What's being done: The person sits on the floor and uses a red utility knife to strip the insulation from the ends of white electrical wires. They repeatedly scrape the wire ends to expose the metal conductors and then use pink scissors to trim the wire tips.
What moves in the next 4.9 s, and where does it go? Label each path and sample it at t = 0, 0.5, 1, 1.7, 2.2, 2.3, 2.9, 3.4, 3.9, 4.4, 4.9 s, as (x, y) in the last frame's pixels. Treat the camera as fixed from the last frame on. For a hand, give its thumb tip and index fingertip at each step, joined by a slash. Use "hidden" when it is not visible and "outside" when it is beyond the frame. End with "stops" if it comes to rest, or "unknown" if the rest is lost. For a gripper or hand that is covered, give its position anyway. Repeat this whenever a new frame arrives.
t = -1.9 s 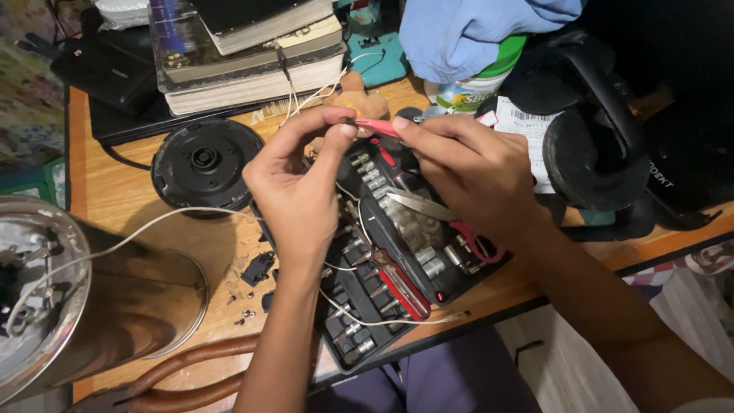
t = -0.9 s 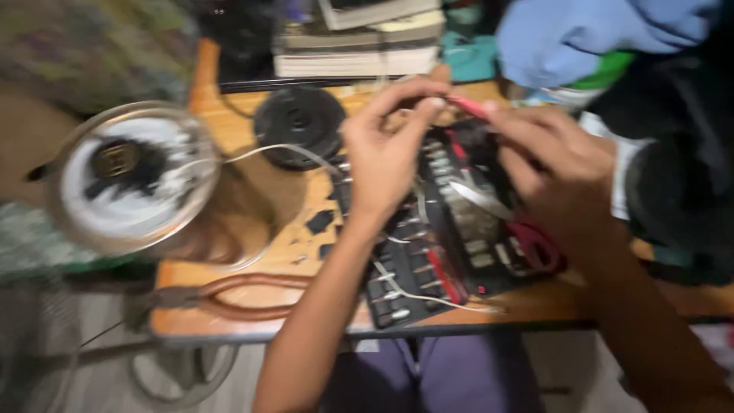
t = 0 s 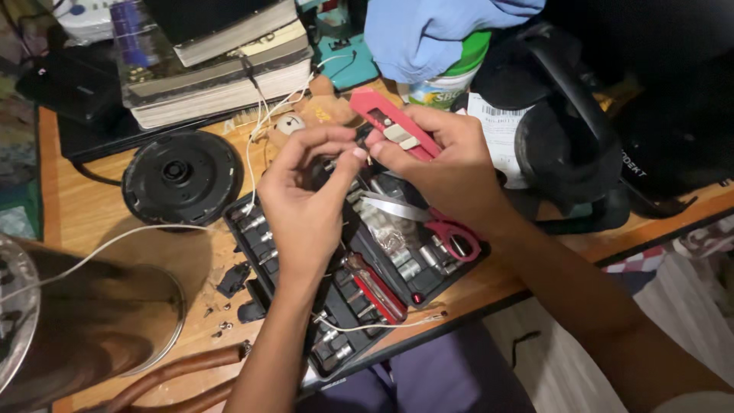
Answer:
red utility knife: (396, 126) (393, 130) (384, 142) (398, 128) (393, 135) (389, 134) (393, 135) (397, 131) (400, 125) (400, 125) (406, 124)
small black wire sleeve: (362, 146) (377, 148) hidden hidden hidden hidden hidden hidden hidden hidden hidden
left hand: (357, 153)/(350, 137) (367, 153)/(363, 142) (370, 156)/(359, 143) (369, 147)/(362, 138) (372, 150)/(360, 139) (370, 151)/(358, 140) (363, 151)/(360, 142) (366, 155)/(364, 144) (372, 158)/(369, 150) stops
right hand: (377, 150)/(374, 136) (386, 152)/(384, 144) (393, 154)/(391, 134) (392, 141)/(393, 125) (391, 141)/(391, 128) (390, 144)/(389, 131) (384, 152)/(385, 134) (383, 153)/(381, 143) (388, 155)/(383, 147) (387, 154)/(381, 145) (391, 150)/(384, 141)

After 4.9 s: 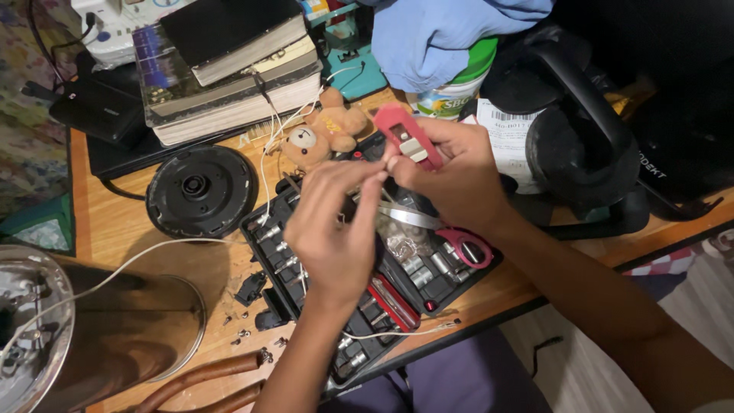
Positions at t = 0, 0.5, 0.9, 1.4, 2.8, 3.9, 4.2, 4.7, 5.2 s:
red utility knife: (408, 138) (405, 143) (402, 132) (392, 140) (409, 124) (393, 129) stops
left hand: (376, 174)/(373, 165) (367, 170)/(364, 157) (372, 170)/(367, 153) (362, 167)/(359, 152) (380, 173)/(374, 149) (366, 169)/(351, 162) (361, 165)/(355, 163) (339, 160)/(344, 157) (345, 164)/(347, 165)
right hand: (394, 163)/(387, 155) (386, 167)/(388, 153) (388, 159)/(384, 151) (381, 176)/(379, 154) (393, 160)/(388, 151) (383, 158)/(380, 152) (389, 165)/(384, 161) stops

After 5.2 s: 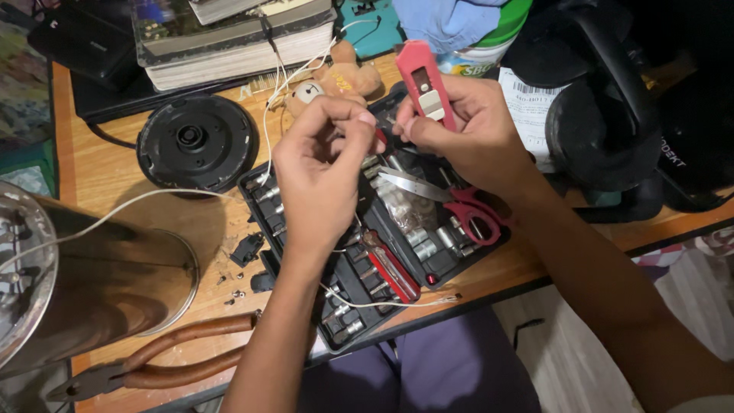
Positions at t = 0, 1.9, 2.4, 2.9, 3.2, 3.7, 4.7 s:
red utility knife: (427, 88) (409, 109) (614, 114) (532, 323) (525, 318) (515, 311) (508, 317)
short white wire with metal terminal: (384, 304) (384, 304) (453, 291) (475, 323) (468, 328) (451, 325) (438, 354)
small black wire sleeve: (393, 123) hidden hidden hidden hidden (485, 325) (474, 340)
left hand: (367, 119)/(368, 121) (362, 145)/(365, 120) (461, 316)/(468, 287) (481, 352)/(479, 344) (477, 369)/(477, 366) (461, 346)/(459, 346) (455, 401)/(452, 397)
right hand: (410, 125)/(404, 122) (392, 113)/(399, 115) (581, 125)/(576, 112) (516, 331)/(512, 304) (499, 331)/(498, 320) (491, 333)/(491, 321) (484, 349)/(484, 329)

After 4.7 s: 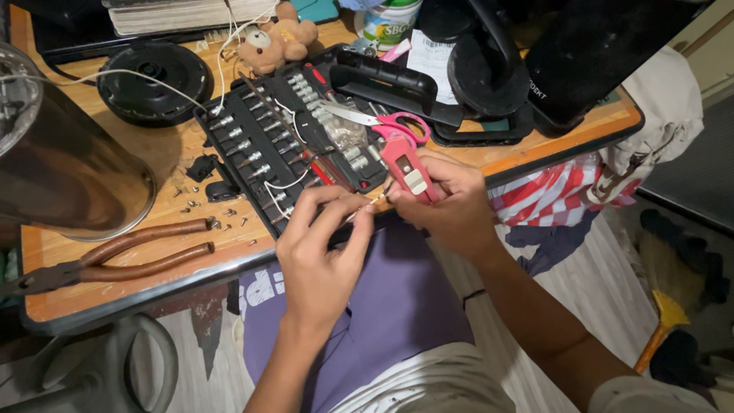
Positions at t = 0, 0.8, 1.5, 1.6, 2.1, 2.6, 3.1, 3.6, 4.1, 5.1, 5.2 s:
red utility knife: (408, 169) (408, 161) (424, 157) (422, 158) (408, 168) (416, 158) (412, 159) (412, 172) (413, 167) (403, 177) (404, 185)
short white wire with metal terminal: (361, 209) (374, 194) (375, 201) (373, 202) (361, 209) (344, 232) (342, 231) (335, 232) (336, 235) (329, 247) (326, 247)
small black wire sleeve: (387, 192) (381, 185) (386, 191) (383, 193) (373, 203) (373, 203) (373, 199) (368, 200) (369, 206) stops
left hand: (365, 208)/(362, 199) (367, 199)/(380, 201) (372, 200)/(379, 212) (370, 201)/(375, 214) (361, 208)/(365, 220) (364, 209)/(368, 214) (360, 208)/(364, 215) (354, 209)/(356, 220) (359, 214)/(362, 220) (347, 221)/(355, 232) (347, 220)/(353, 231)
right hand: (394, 196)/(394, 182) (386, 179)/(387, 175) (391, 192)/(390, 186) (388, 195)/(391, 183) (377, 202)/(366, 187) (381, 195)/(370, 193) (381, 191)/(371, 194) (377, 205)/(368, 203) (375, 205)/(372, 196) (368, 215)/(363, 210) (364, 216)/(360, 212)

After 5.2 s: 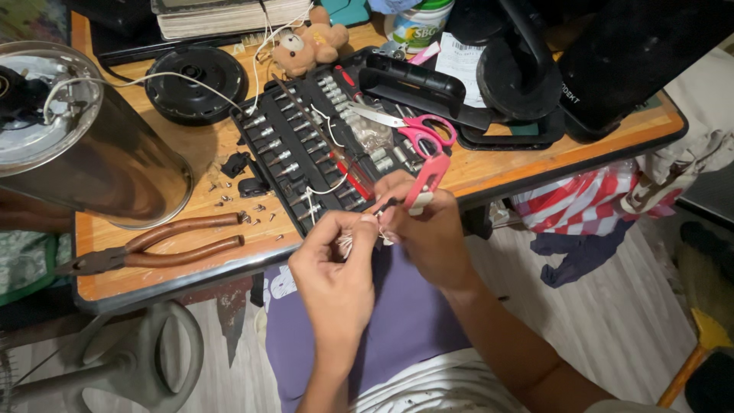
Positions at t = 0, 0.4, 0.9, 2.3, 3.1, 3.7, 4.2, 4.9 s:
red utility knife: (425, 184) (429, 175) (440, 159) (417, 152) (414, 165) (416, 165) (419, 184) (419, 197)
short white wire with metal terminal: (346, 241) (349, 232) (358, 205) (337, 216) (337, 225) (335, 233) (340, 215) (360, 212)
small black wire sleeve: (387, 205) (389, 201) (397, 175) (373, 179) (367, 185) (362, 189) (360, 205) (368, 202)
left hand: (367, 216)/(372, 226) (366, 212)/(359, 220) (380, 183)/(375, 200) (354, 195)/(348, 184) (353, 202)/(346, 194) (352, 211)/(346, 202) (351, 218)/(345, 199) (350, 212)/(362, 203)
right hand: (384, 213)/(380, 209) (394, 206)/(389, 207) (396, 186)/(392, 180) (382, 182)/(381, 175) (371, 190)/(369, 179) (368, 193)/(375, 186) (370, 204)/(369, 188) (373, 199)/(381, 180)

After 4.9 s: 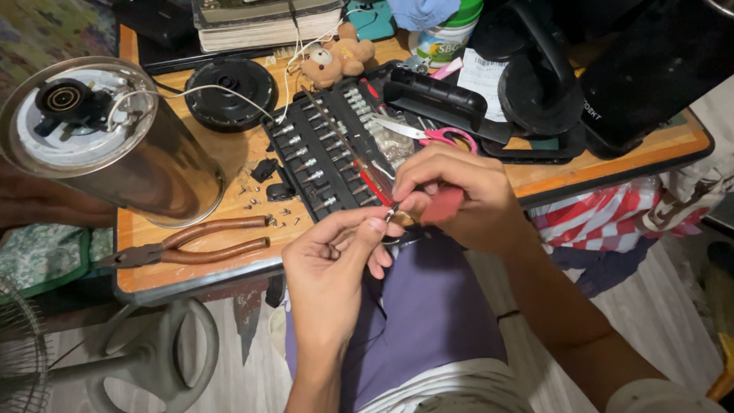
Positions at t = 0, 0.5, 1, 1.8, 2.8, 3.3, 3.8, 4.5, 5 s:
red utility knife: (442, 206) (446, 200) (452, 184) (461, 103) (450, 31) (439, 52) (440, 49) (436, 58) (430, 59)
short white wire with metal terminal: (384, 219) (373, 218) (410, 191) (414, 150) (399, 34) (394, 51) (388, 48) (388, 47) (381, 50)
small black wire sleeve: (392, 210) (399, 197) hidden hidden hidden (403, 47) stops
left hand: (374, 219)/(385, 210) (393, 209)/(386, 194) (402, 179)/(397, 166) (414, 112)/(409, 90) (405, 30)/(399, 12) (395, 51)/(392, 43) (392, 46)/(388, 34) stops
right hand: (398, 207)/(406, 189) (402, 200)/(411, 184) (411, 178)/(417, 160) (414, 116)/(414, 110) (417, 36)/(416, 32) (407, 49)/(409, 38) (408, 50)/(403, 34) (408, 49)/(413, 38) (406, 49)/(406, 35)

